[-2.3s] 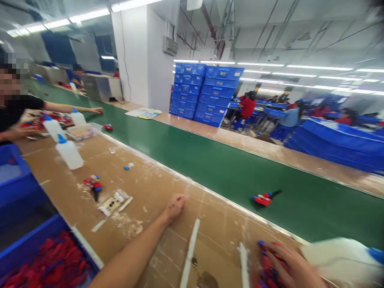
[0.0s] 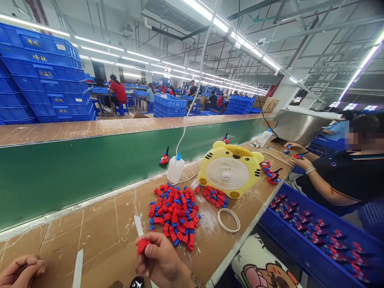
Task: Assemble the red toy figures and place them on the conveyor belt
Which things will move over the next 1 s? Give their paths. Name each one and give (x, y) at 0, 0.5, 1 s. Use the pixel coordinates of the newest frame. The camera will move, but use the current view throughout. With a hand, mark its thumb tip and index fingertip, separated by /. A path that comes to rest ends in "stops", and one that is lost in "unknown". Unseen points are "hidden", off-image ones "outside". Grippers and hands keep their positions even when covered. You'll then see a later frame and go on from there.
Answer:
small red and blue toy limb: (143, 246) (136, 261) (142, 265)
right hand: (144, 252)/(138, 246) (135, 270)/(139, 267) (143, 260)/(140, 250)

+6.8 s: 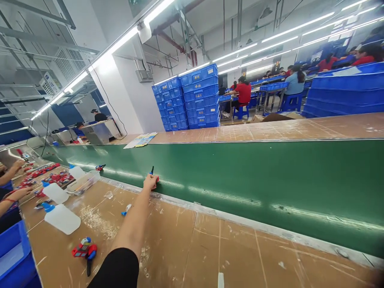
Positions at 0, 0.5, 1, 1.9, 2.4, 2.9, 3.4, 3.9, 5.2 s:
red toy figure with black barrel: hidden (190, 250) hidden hidden hidden (296, 225) (288, 205) (295, 212) outside

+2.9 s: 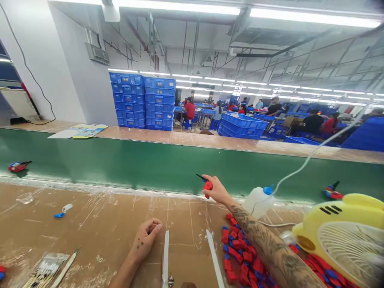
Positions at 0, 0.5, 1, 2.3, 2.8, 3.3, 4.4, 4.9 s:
red toy figure with black barrel: (208, 186) (206, 181) (208, 183) (216, 193) stops
right hand: (204, 189)/(203, 177) (204, 180)/(207, 173) (213, 185)/(212, 182) outside outside outside outside outside

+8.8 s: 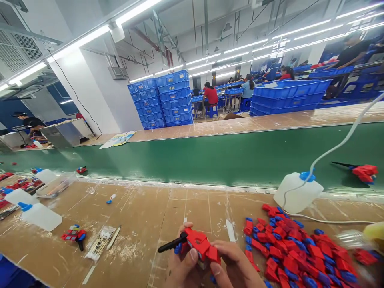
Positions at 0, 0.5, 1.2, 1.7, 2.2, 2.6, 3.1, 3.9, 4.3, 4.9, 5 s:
red toy figure with black barrel: (197, 241) (203, 265) (155, 214) (179, 175) (194, 172) (208, 177) stops
left hand: (193, 250)/(187, 220) (200, 287)/(199, 227) (181, 222)/(185, 202) (174, 207)/(178, 201) (173, 207)/(178, 202) (174, 206)/(178, 203) (172, 206)/(176, 204) (172, 208)/(176, 204) stops

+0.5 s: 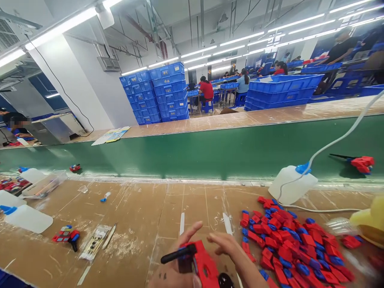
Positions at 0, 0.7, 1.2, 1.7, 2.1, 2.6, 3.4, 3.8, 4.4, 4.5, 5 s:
red toy figure with black barrel: (204, 266) (150, 216) (176, 171) (192, 167) (206, 172) stops
small red and blue toy limb: hidden hidden hidden hidden hidden hidden hidden (238, 280) (230, 281) (231, 281) (232, 284)
left hand: (199, 285)/(197, 223) (178, 218)/(182, 197) (171, 203)/(175, 197) (170, 202)/(175, 197) (171, 202)/(175, 198) (169, 202)/(173, 199) (169, 204)/(173, 200) (171, 204)/(174, 201) stops

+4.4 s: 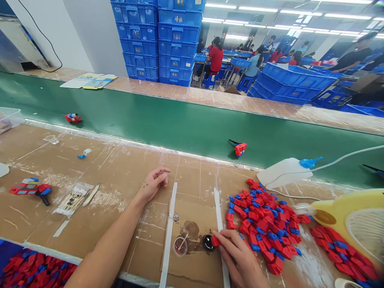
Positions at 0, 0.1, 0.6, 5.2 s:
red toy figure with black barrel: (73, 118) (73, 118) (73, 118) (132, 187)
left hand: (167, 174)/(169, 172) (167, 175)/(169, 172) (168, 175)/(170, 172) (153, 193)/(147, 175)

